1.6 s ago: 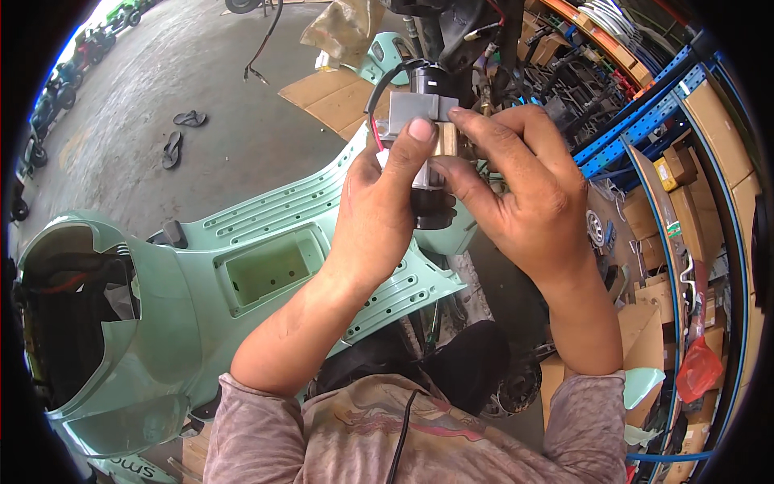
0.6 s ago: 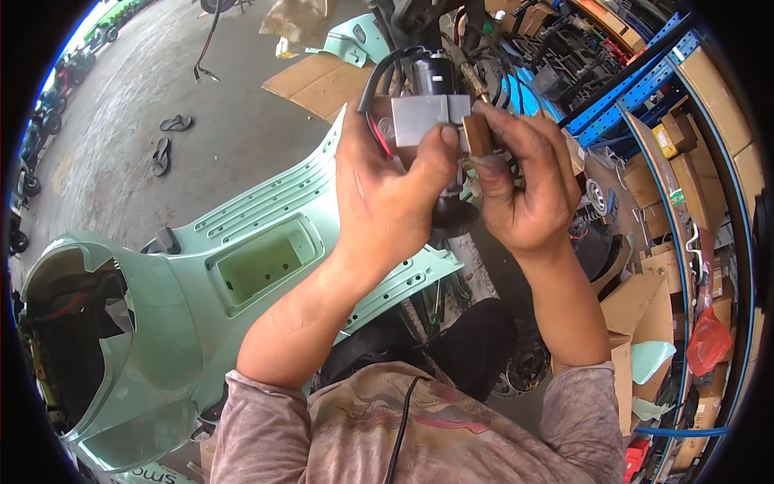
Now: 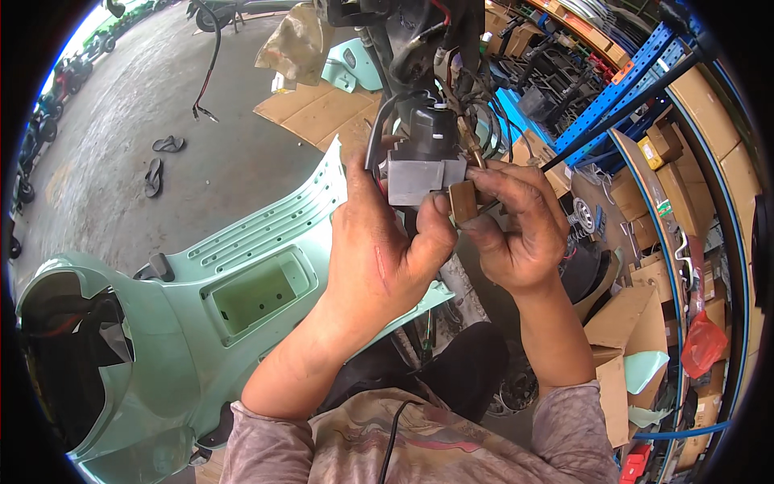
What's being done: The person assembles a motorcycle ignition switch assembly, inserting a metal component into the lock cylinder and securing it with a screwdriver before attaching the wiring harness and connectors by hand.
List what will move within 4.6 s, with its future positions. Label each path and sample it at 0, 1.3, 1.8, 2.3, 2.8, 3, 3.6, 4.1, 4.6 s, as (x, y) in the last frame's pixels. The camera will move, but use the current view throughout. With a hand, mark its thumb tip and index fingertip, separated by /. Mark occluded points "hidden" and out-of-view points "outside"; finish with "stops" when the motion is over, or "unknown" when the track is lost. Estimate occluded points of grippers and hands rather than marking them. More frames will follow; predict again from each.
silver and black ignition switch assembly: (428, 179) (421, 169) (418, 167) (416, 167) (417, 162) (416, 157) (375, 157) (367, 203) (382, 207)
small brass cover plate: (463, 202) (455, 202) (452, 184) (454, 178) (448, 187) (447, 183) (402, 173) hidden hidden
left hand: (436, 201)/(385, 136) (425, 204)/(382, 138) (424, 198)/(377, 139) (429, 191)/(387, 140) (418, 185)/(387, 145) (417, 180)/(393, 141) (375, 177)/(353, 148) (317, 139)/(330, 120) (342, 139)/(347, 136)
right hand: (450, 225)/(473, 174) (444, 227)/(469, 178) (440, 214)/(470, 173) (435, 201)/(472, 161) (452, 215)/(471, 160) (445, 213)/(466, 160) (405, 205)/(425, 156) (390, 192)/(419, 156) (392, 181)/(410, 163)

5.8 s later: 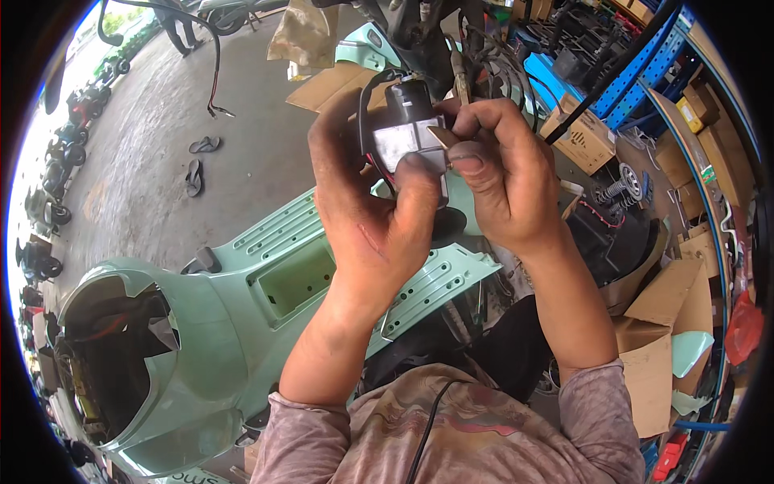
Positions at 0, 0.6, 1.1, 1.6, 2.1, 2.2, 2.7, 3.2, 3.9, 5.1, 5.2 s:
silver and black ignition switch assembly: (414, 140) (423, 142) (404, 137) (406, 141) (379, 139) (372, 137) (384, 129) (387, 136) (390, 142) (400, 156) (398, 158)
small brass cover plate: (444, 137) (465, 150) (434, 142) (427, 149) (405, 152) (400, 148) (415, 143) (417, 142) (412, 151) (429, 156) (426, 158)
left hand: (411, 155)/(361, 91) (431, 161)/(366, 95) (407, 158)/(353, 108) (403, 162)/(346, 100) (373, 164)/(343, 121) (366, 161)/(337, 116) (377, 152)/(344, 92) (375, 155)/(350, 99) (378, 163)/(372, 81) (394, 173)/(355, 106) (387, 178)/(350, 105)
right hand: (439, 158)/(458, 128) (457, 166)/(471, 130) (441, 172)/(454, 128) (440, 182)/(454, 130) (404, 187)/(425, 144) (400, 187)/(422, 144) (408, 175)/(433, 133) (414, 171)/(438, 138) (415, 178)/(437, 145) (426, 183)/(445, 147) (428, 187)/(444, 151)

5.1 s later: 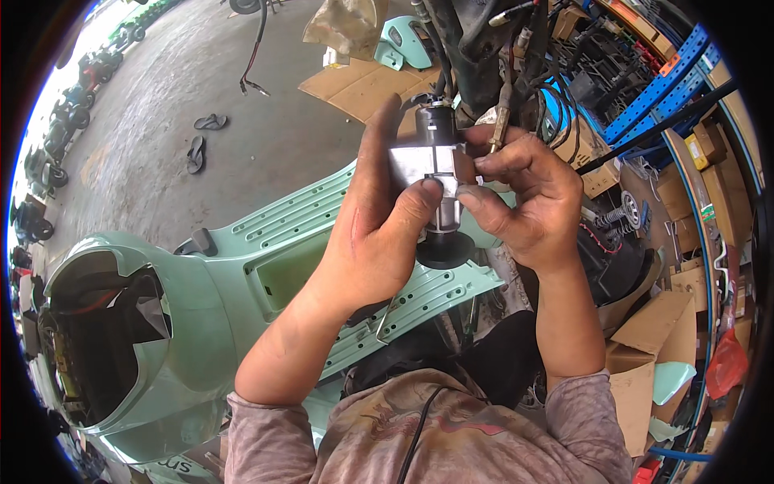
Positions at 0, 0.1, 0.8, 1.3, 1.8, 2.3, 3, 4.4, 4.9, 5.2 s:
silver and black ignition switch assembly: (435, 166) (433, 167) (428, 149) (435, 146) (440, 156) (439, 164) (412, 158) hidden (386, 140) (447, 179)
small brass cover plate: (464, 169) (461, 171) (449, 161) (452, 167) (461, 167) (463, 171) (433, 159) hidden hidden (427, 158)
screwdriver with black and yellow handle: hidden hidden hidden hidden hidden hidden hidden (465, 462) (503, 437) (560, 354)
left hand: (429, 183)/(394, 106) (421, 186)/(389, 105) (417, 170)/(411, 91) (425, 170)/(416, 89) (435, 178)/(430, 97) (437, 183)/(422, 109) (394, 154)/(380, 114) (470, 150)/(481, 120) (366, 159)/(364, 115) (432, 187)/(424, 141)
right hand: (458, 196)/(481, 164) (459, 200)/(479, 167) (452, 193)/(477, 161) (456, 196)/(483, 164) (469, 187)/(490, 163) (476, 189)/(491, 163) (440, 191)/(464, 144) (446, 451)/(453, 459) (495, 443)/(497, 440) (550, 376)/(569, 349)

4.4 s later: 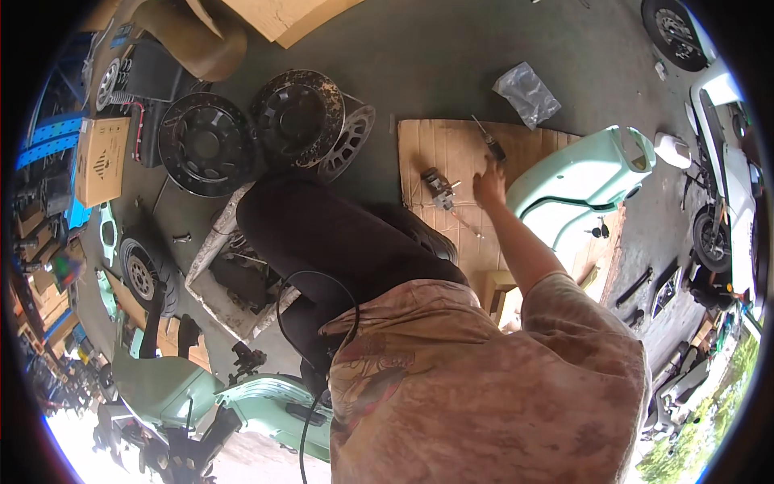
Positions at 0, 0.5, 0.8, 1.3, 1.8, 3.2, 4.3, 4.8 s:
screwdriver with black and yellow handle: (491, 143) (440, 110) (211, 366) outside outside outside outside outside
left hand: (183, 438)/(169, 445) outside outside outside outside outside outside outside
right hand: (475, 175)/(487, 159) (451, 119)/(448, 112) (239, 361)/(198, 344) outside outside outside outside outside

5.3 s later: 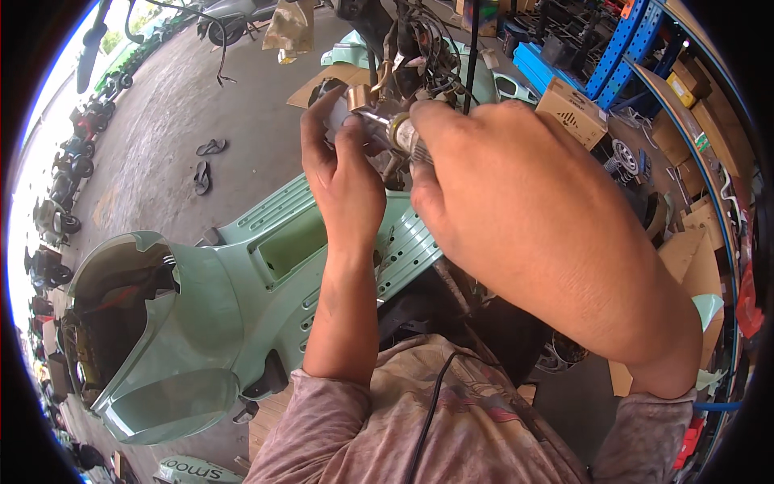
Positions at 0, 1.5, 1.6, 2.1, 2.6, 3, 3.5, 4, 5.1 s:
silver and black ignition switch assembly: (348, 117) (379, 113) (379, 113) (379, 111) (336, 95) (372, 106) (375, 112) (372, 97) (378, 121)
small brass cover plate: (358, 97) (363, 88) (363, 87) (361, 86) (360, 82) (345, 78) hidden hidden hidden
screwdriver with black and yellow handle: (406, 134) (423, 151) (423, 152) (434, 144) (441, 129) (446, 116) (402, 73) (336, 27) (372, 47)
left hand: (357, 114)/(344, 92) (348, 97)/(359, 91) (347, 96)/(359, 90) (343, 92)/(352, 90) (341, 89)/(337, 89) (332, 83)/(339, 82) (336, 86)/(344, 84) (354, 78)/(346, 60) (363, 63)/(367, 60)
right hand: (429, 180)/(445, 143) (457, 205)/(451, 139) (460, 207)/(452, 142) (456, 195)/(451, 128) (445, 154)/(448, 122) (465, 142)/(468, 106) (412, 109)/(418, 50) (361, 61)/(349, 1) (392, 72)/(379, 24)

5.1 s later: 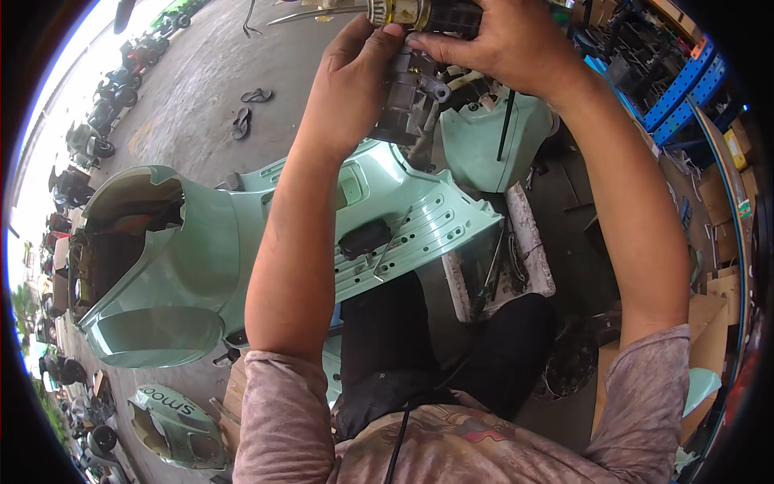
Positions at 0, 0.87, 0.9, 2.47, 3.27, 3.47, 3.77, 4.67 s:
silver and black ignition switch assembly: (405, 91) (405, 95) (407, 99) (389, 111) (395, 104) (386, 93) (384, 94) (396, 90)
small brass cover plate: hidden (406, 51) (408, 56) (410, 95) (403, 92) (394, 83) (394, 81) (402, 88)
screwdriver with black and yellow handle: (405, 11) (477, 22) (475, 22) (451, 107) (443, 108) (441, 106) (446, 102) (456, 100)
cable with brass elbow fitting: hidden (428, 34) (428, 35) (441, 65) (436, 67) (429, 66) (431, 63) (439, 64)
left hand: (395, 26)/(406, 26) (394, 74)/(406, 66) (394, 80)/(405, 71) (395, 134)/(383, 87) (388, 95)/(391, 88) (381, 92)/(380, 76) (377, 93)/(372, 73) (388, 90)/(387, 74)
right hand: (423, 40)/outside (444, 29)/(466, 21) (442, 33)/(460, 28) (408, 105)/(416, 97) (404, 107)/(421, 100) (396, 100)/(415, 97) (403, 95)/(414, 91) (419, 94)/(425, 87)

